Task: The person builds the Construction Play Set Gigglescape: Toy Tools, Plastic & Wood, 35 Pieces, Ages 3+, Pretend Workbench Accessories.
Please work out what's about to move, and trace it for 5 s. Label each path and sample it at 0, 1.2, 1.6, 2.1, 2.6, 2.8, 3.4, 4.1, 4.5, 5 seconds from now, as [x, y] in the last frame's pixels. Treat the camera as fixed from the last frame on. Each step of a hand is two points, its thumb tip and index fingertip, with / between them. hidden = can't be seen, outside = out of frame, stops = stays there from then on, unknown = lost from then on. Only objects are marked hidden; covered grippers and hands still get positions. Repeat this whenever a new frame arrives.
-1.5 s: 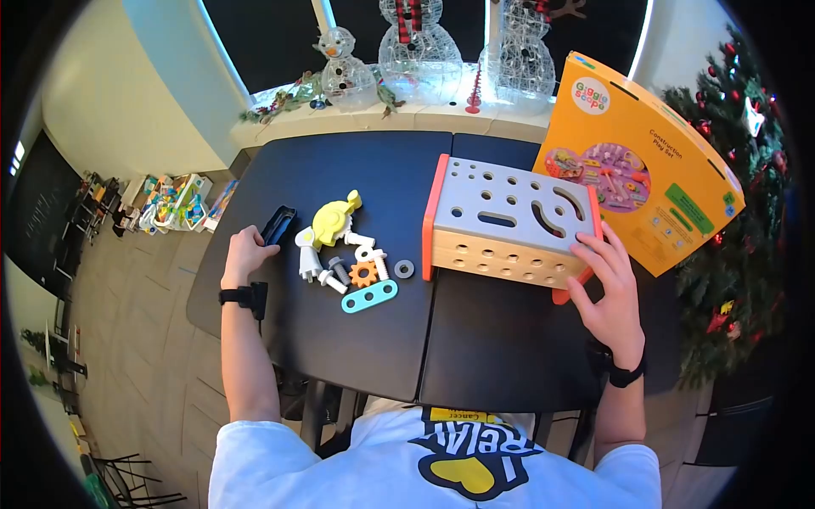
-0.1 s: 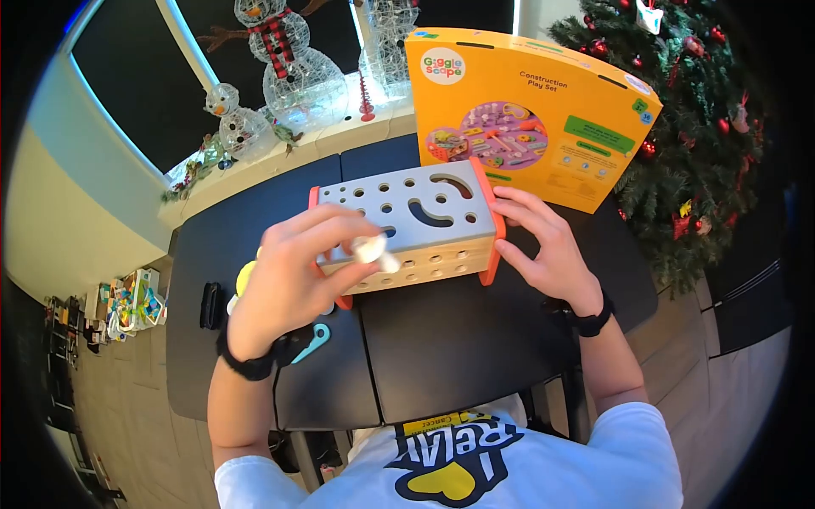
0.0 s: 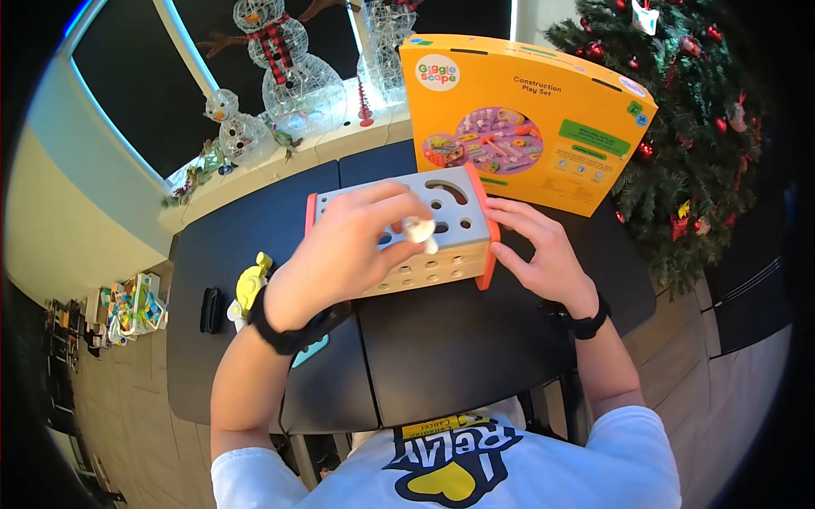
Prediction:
white toy bolt: [422, 233] [464, 222] [463, 222] [467, 220] [466, 225] [468, 219] [473, 214] [475, 214] hidden hidden
left hand: [417, 248]/[425, 222] [465, 207]/[478, 190] [471, 200]/[482, 185] [464, 193]/[467, 189] [465, 211]/[467, 196] [475, 217]/[478, 202] [485, 212]/[482, 205] [465, 214]/[468, 205] [461, 212]/[461, 202] [467, 216]/[465, 203]

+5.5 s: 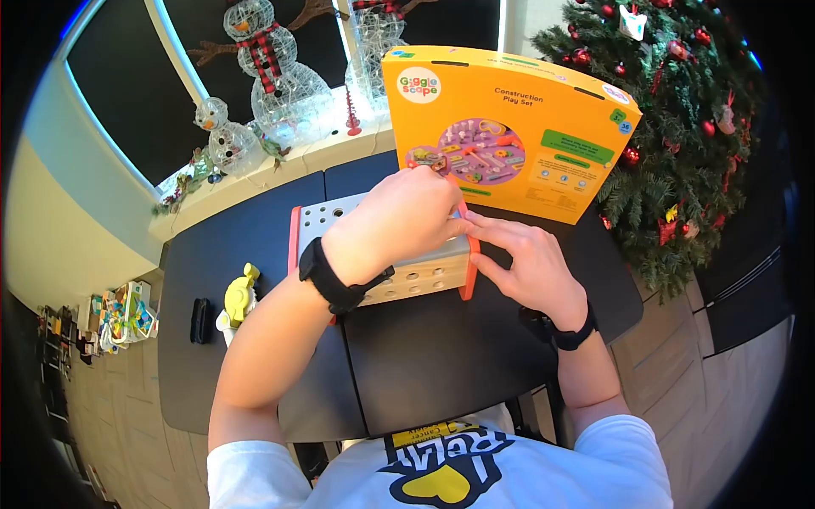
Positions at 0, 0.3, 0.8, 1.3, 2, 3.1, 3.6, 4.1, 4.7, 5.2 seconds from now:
wooden toy toolbox workbench: [401, 263] [403, 271] [401, 273] [408, 273] [364, 227] [376, 218] [363, 227] [357, 226] [351, 224] [371, 255]
white toy bolt: hidden [452, 230] [448, 233] hidden hidden hidden [454, 239] [453, 239] [448, 238] [420, 265]
left hand: [453, 231]/[446, 216] [463, 246]/[460, 229] [450, 249]/[455, 233] [452, 236]/[454, 227] [454, 226]/[442, 221] [435, 240]/[451, 240] [458, 227]/[433, 224] [443, 241]/[451, 230] [428, 247]/[439, 231] [323, 280]/[325, 243]

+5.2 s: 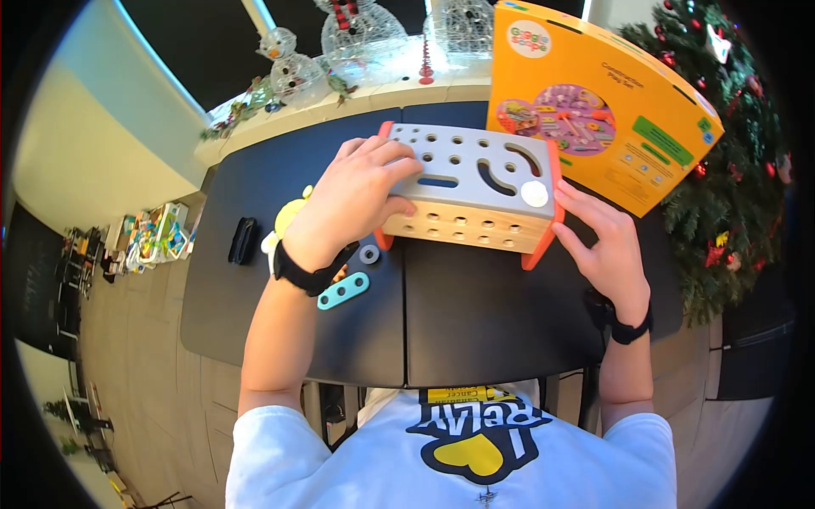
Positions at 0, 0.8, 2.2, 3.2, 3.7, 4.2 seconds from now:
wooden toy toolbox workbench: [466, 191] [455, 196] [462, 192] [462, 191] [499, 192] [481, 218]
gray toy bolt: hidden [311, 270] [469, 241] [467, 197] stops
left hand: [405, 209]/[417, 170] [297, 267]/[307, 256] [476, 258]/[456, 249] [375, 215]/[368, 211] [416, 232]/[399, 169] [397, 231]/[388, 187]
right hand: [559, 228]/[560, 198] [545, 260]/[546, 223] [554, 263]/[548, 226] [531, 270]/[568, 149] [601, 156]/[561, 157] [571, 187]/[550, 179]

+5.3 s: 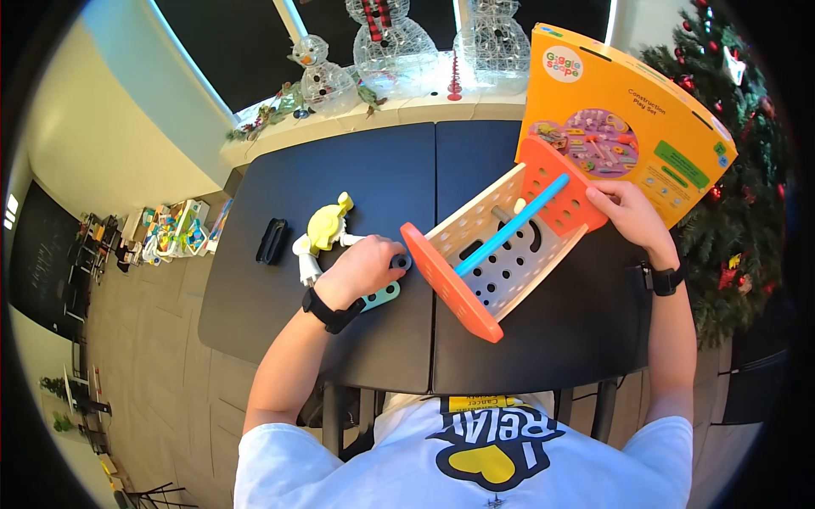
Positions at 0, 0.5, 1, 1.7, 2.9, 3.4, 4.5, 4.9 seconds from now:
wooden toy toolbox workbench: [499, 242] [506, 234] [507, 236] [505, 240] [519, 246] stops
gray toy nut: [400, 262] [397, 220] [473, 173] [539, 223] [512, 226] stops
left hand: [400, 273]/[399, 258] [393, 229]/[395, 210] [456, 196]/[465, 152] [441, 229]/[434, 231] [492, 205]/[483, 216] [497, 211]/[485, 218] stops
right hand: [588, 192]/[583, 191] [557, 197]/[551, 147] [483, 181]/[481, 163] [547, 235]/[546, 217] [512, 224]/[512, 226] [508, 220]/[512, 225] [514, 221]/[512, 223] [510, 228]/[513, 229]

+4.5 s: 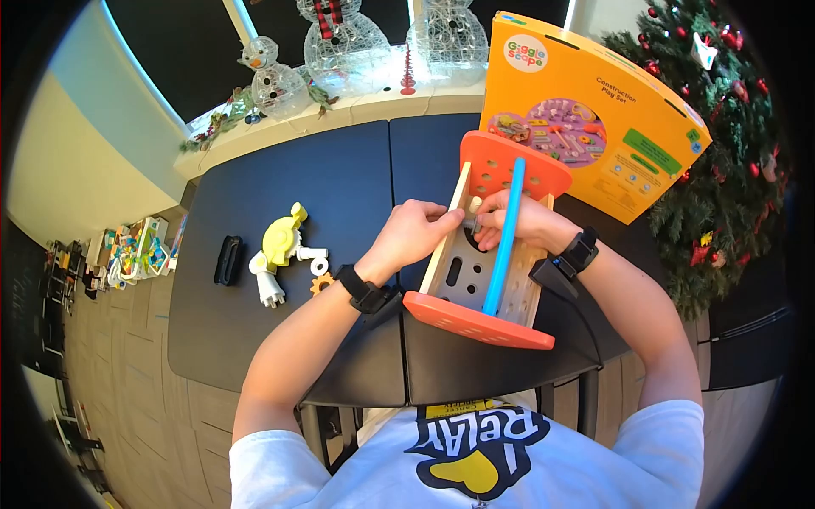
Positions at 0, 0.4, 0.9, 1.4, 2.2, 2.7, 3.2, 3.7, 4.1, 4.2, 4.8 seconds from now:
right hand: [478, 221]/[475, 222] [474, 229]/[477, 228] [474, 225]/[478, 228] [477, 221]/[476, 223] [472, 228]/[475, 227] [472, 222]/[477, 228] [478, 214]/[476, 228] [470, 243]/[481, 239] [473, 236]/[479, 225] [473, 234]/[480, 223] [473, 222]/[477, 223]

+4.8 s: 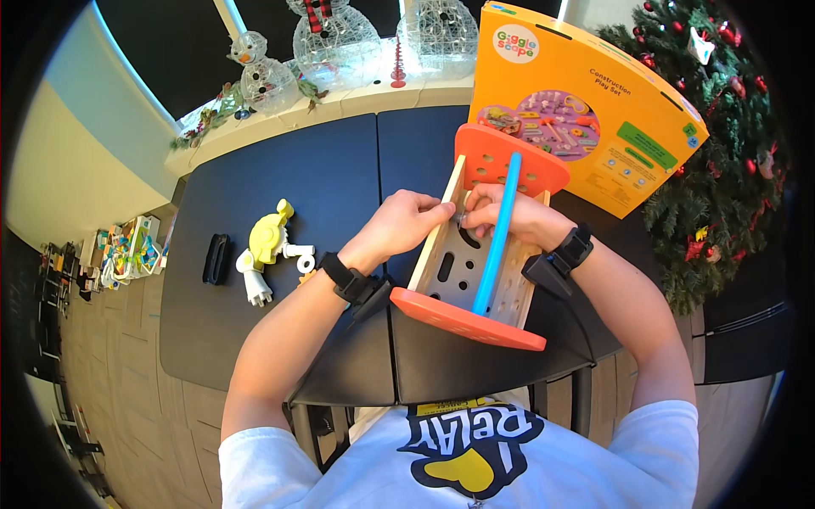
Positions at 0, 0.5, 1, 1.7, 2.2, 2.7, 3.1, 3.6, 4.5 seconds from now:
right hand: [462, 217]/[466, 218] [461, 202]/[466, 219] [458, 212]/[463, 228] [458, 211]/[463, 230] [455, 213]/[464, 233] [454, 221]/[463, 220] [457, 211]/[467, 230] [456, 202]/[463, 226] [455, 213]/[466, 228]

